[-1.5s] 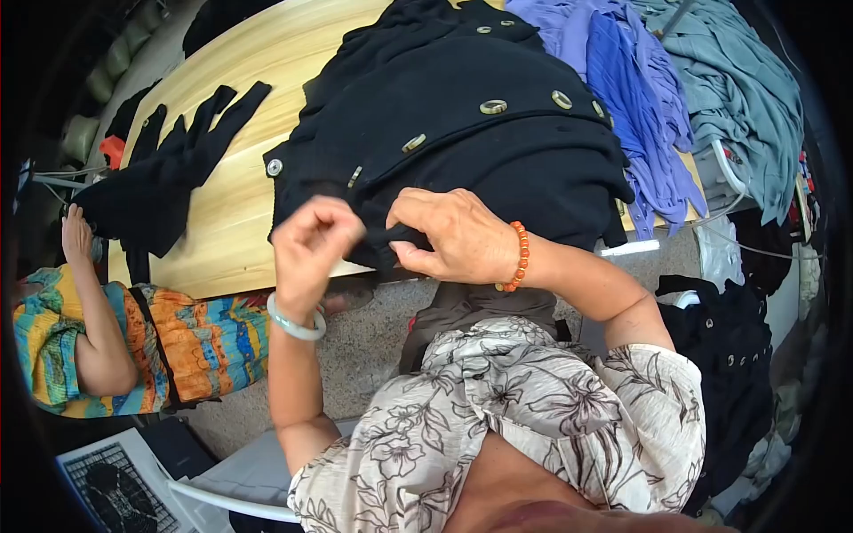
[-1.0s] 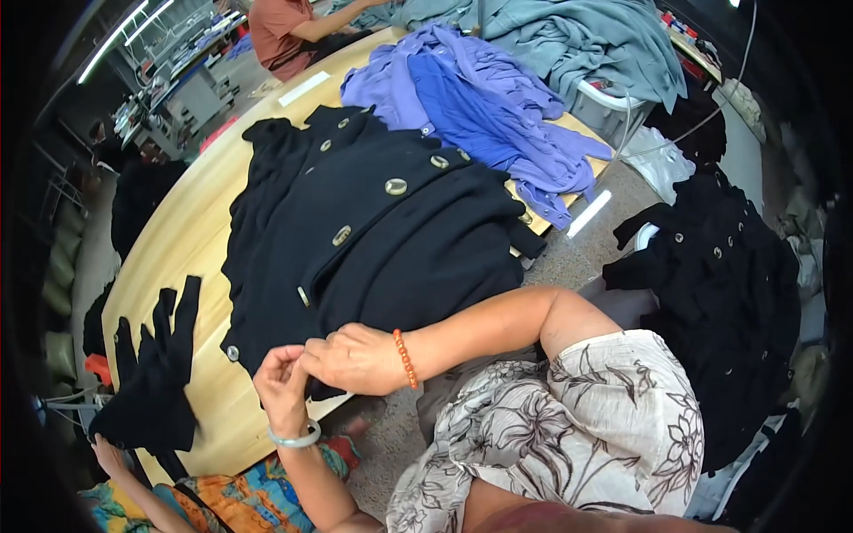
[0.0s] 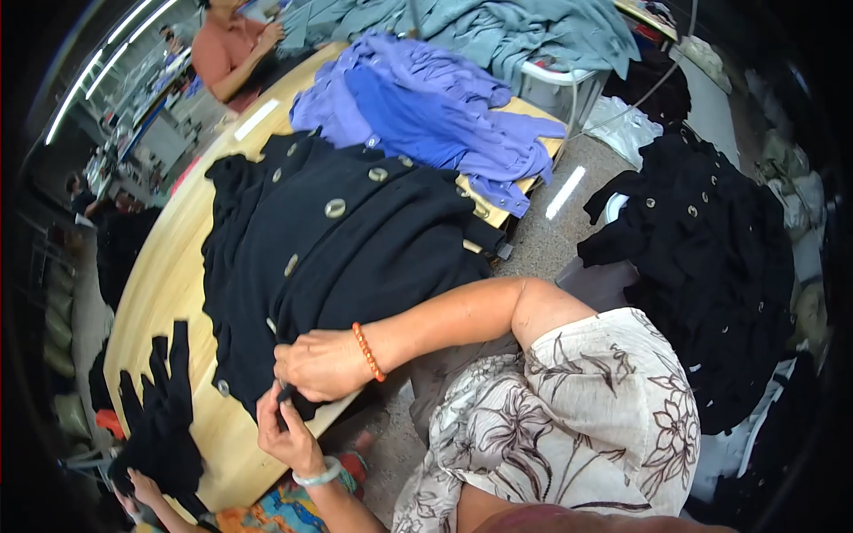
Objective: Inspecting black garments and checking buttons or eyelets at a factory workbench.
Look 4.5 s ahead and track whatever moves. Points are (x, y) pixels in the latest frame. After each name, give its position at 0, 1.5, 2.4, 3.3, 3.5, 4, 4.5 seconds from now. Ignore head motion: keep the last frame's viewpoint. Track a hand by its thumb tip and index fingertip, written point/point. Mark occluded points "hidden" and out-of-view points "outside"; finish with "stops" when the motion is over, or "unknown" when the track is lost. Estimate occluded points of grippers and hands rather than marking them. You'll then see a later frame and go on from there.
black buttoned cardigan: (333, 260) (330, 256) (316, 290) (298, 278) (289, 283) (306, 275) (326, 257)
left hand: (282, 399)/(278, 384) (319, 362)/(297, 331) (299, 345)/(291, 355) (333, 278)/(331, 271) (352, 302)/(337, 274) (333, 304)/(335, 286) (325, 296)/(313, 301)
right hand: (308, 384)/(302, 376) (327, 347)/(313, 326) (355, 288)/(346, 280) (358, 293)/(328, 261) (361, 289)/(339, 261) (372, 277)/(344, 272) (382, 259)/(383, 247)

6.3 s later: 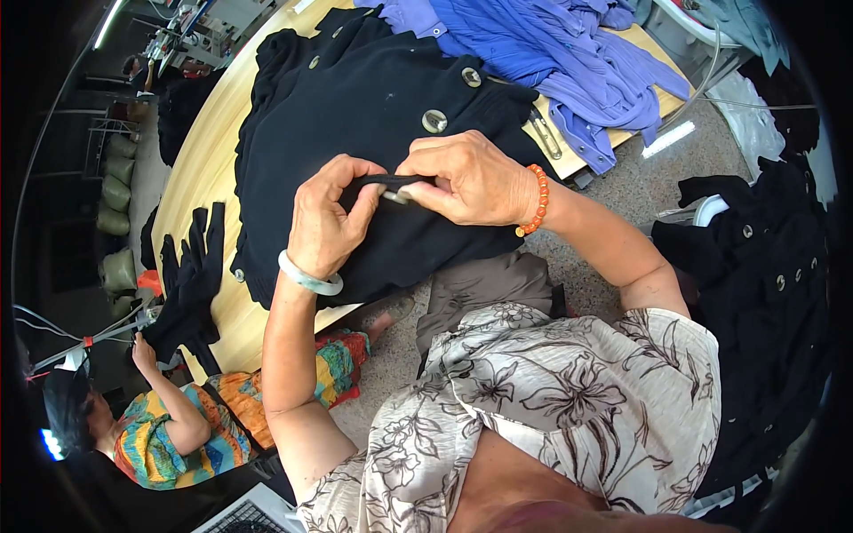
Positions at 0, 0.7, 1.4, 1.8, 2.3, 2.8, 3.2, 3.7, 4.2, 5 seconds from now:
black buttoned cardigan: (380, 153) (370, 149) (332, 168) (338, 162) (349, 156) (400, 148) (388, 136) (372, 145) (374, 157) (345, 190)
left hand: (374, 184)/(371, 176) (450, 121)/(446, 113) (471, 122)/(466, 118) (457, 141)/(460, 129) (446, 135)/(454, 127) (473, 134)/(450, 126) (498, 120)/(491, 116) (509, 115)/(505, 115) (493, 130)/(500, 117) (428, 226)/(396, 185)
right hand: (414, 187)/(407, 174) (486, 144)/(482, 130) (483, 147)/(472, 106) (482, 147)/(471, 128) (492, 138)/(473, 127) (521, 168)/(529, 157) (531, 141)/(526, 129) (523, 139)/(522, 108) (526, 140)/(519, 116) (553, 97)/(549, 92)

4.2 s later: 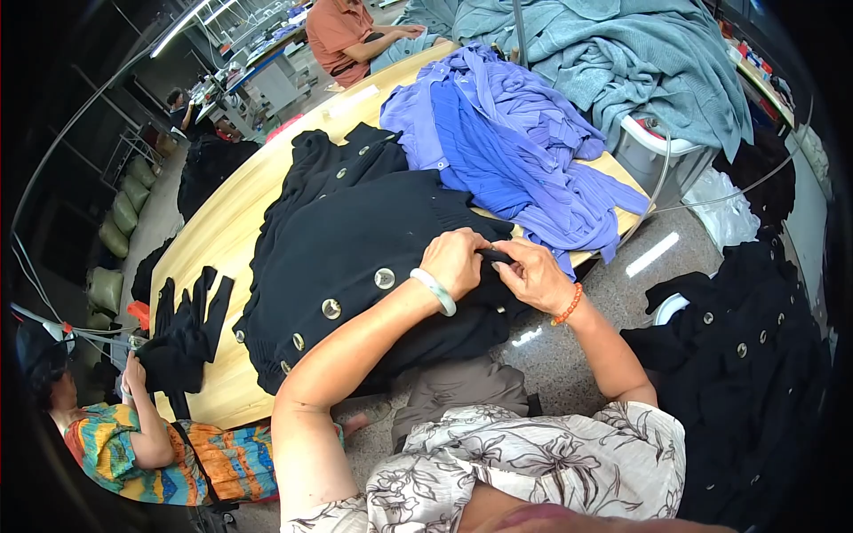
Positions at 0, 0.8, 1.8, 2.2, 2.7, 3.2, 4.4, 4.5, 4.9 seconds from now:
black buttoned cardigan: (380, 266) (357, 287) (331, 297) (634, 171) (799, 372) (763, 393) hidden hidden hidden
black buttoned cardigan: hidden hidden hidden (381, 301) (381, 301) (381, 301) (282, 308) (286, 318) (268, 340)
left hand: (475, 256)/(482, 245) (415, 325)/(395, 289) (376, 432)/(381, 452) (407, 364)/(422, 363) (476, 337)/(502, 339) (333, 335)/(330, 322) (282, 370)/(271, 359) (282, 385)/(276, 377) (267, 437)/(259, 430)
right hand: (501, 265)/(497, 245) (524, 229)/(522, 225) (309, 253)/(286, 238) (717, 101)/(722, 36) unknown

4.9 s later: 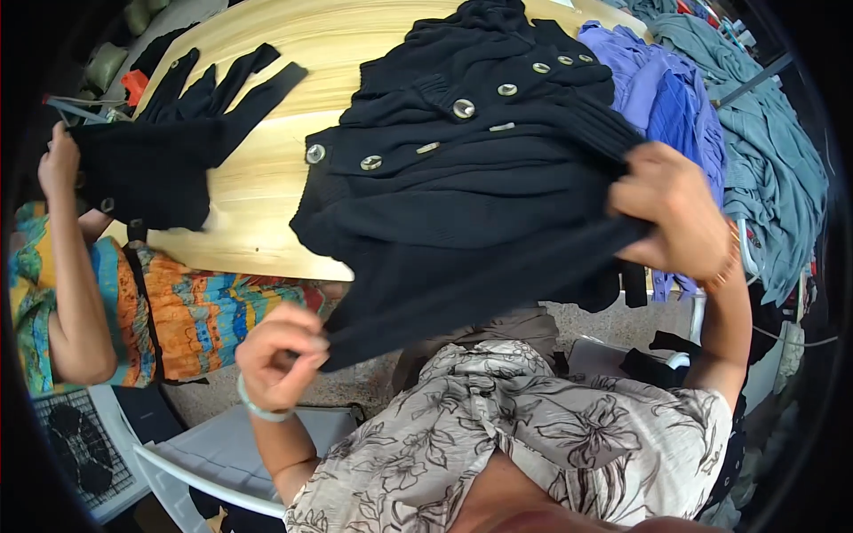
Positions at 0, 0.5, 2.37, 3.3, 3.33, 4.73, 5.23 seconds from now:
black buttoned cardigan: (467, 220) (535, 211) (541, 125) (539, 126) (532, 125) (537, 119) (543, 124)
left hand: (324, 354)/(317, 344) (317, 200)/(312, 183) (420, 108)/(423, 99) (433, 179)/(427, 164) (434, 180)/(426, 164) (434, 163)/(434, 156) (429, 175)/(441, 159)
right hand: (614, 258)/(625, 217) (677, 245)/(675, 231) (675, 142)/(675, 132) (657, 164)/(658, 158) (637, 157)/(637, 148) (444, 187)/(448, 146) (454, 184)/(454, 158)

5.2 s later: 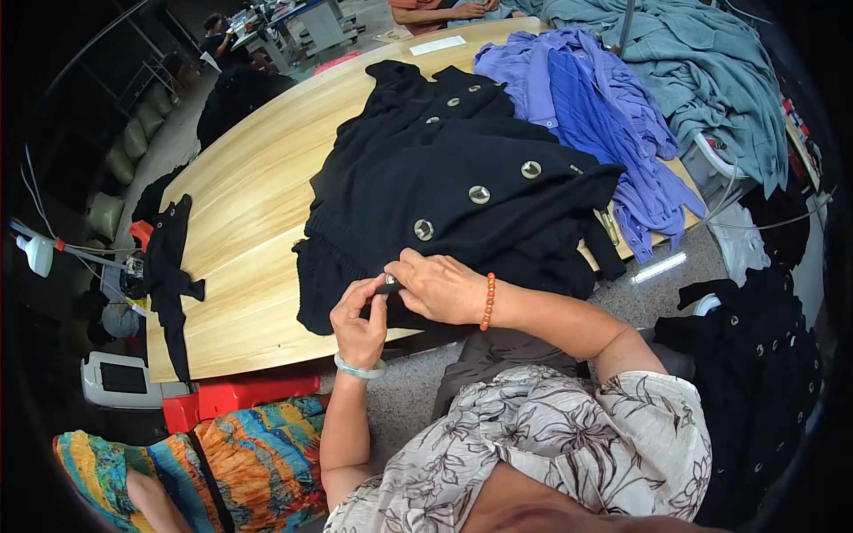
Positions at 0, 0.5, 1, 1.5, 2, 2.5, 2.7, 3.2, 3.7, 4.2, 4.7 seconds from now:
black buttoned cardigan: (453, 200) (445, 208) (461, 202) (469, 196) (463, 195) (461, 202) (461, 204) (460, 203) (462, 202) (476, 193) (477, 191)
left hand: (381, 294)/(383, 277) (376, 282)/(380, 274) (398, 251)/(398, 230) (422, 239)/(421, 235) (427, 262)/(426, 243) (413, 261)/(423, 246) (412, 260)/(422, 246) (412, 263)/(423, 253) (419, 253)/(407, 250) (480, 221)/(471, 201) (478, 207)/(475, 197)
right hand: (405, 292)/(395, 270) (415, 275)/(398, 271) (442, 271)/(441, 260) (439, 267)/(435, 252) (442, 268)/(435, 237) (453, 255)/(438, 241) (457, 254)/(437, 240) (455, 260)/(439, 253) (497, 254)/(499, 243) (502, 251)/(503, 235) (490, 236)/(493, 222)

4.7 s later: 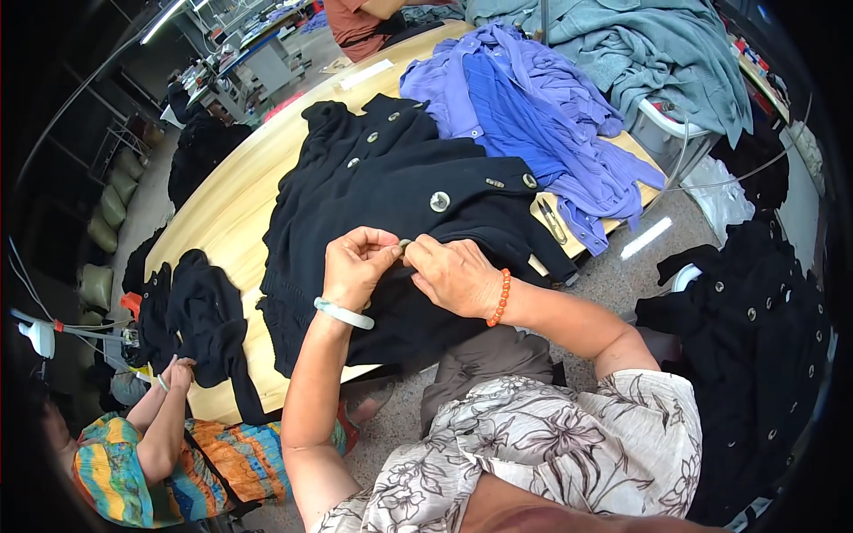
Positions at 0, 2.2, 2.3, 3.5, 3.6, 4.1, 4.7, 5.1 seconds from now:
black buttoned cardigan: (393, 233) (398, 236) (400, 234) (363, 253) (364, 252) (383, 249) (432, 227) (422, 232)
left hand: (398, 248)/(394, 239) (402, 256)/(391, 253) (405, 251)/(398, 245) (480, 214)/(474, 205) (474, 226)/(471, 208) (440, 229)/(446, 223) (450, 234)/(440, 223) (499, 208)/(496, 197)
right hand: (414, 273)/(412, 260) (482, 244)/(482, 236) (483, 244)/(482, 236) (491, 219)/(475, 196) (488, 221)/(475, 201) (484, 236)/(467, 226) (529, 238)/(531, 229) (527, 237)/(527, 227)

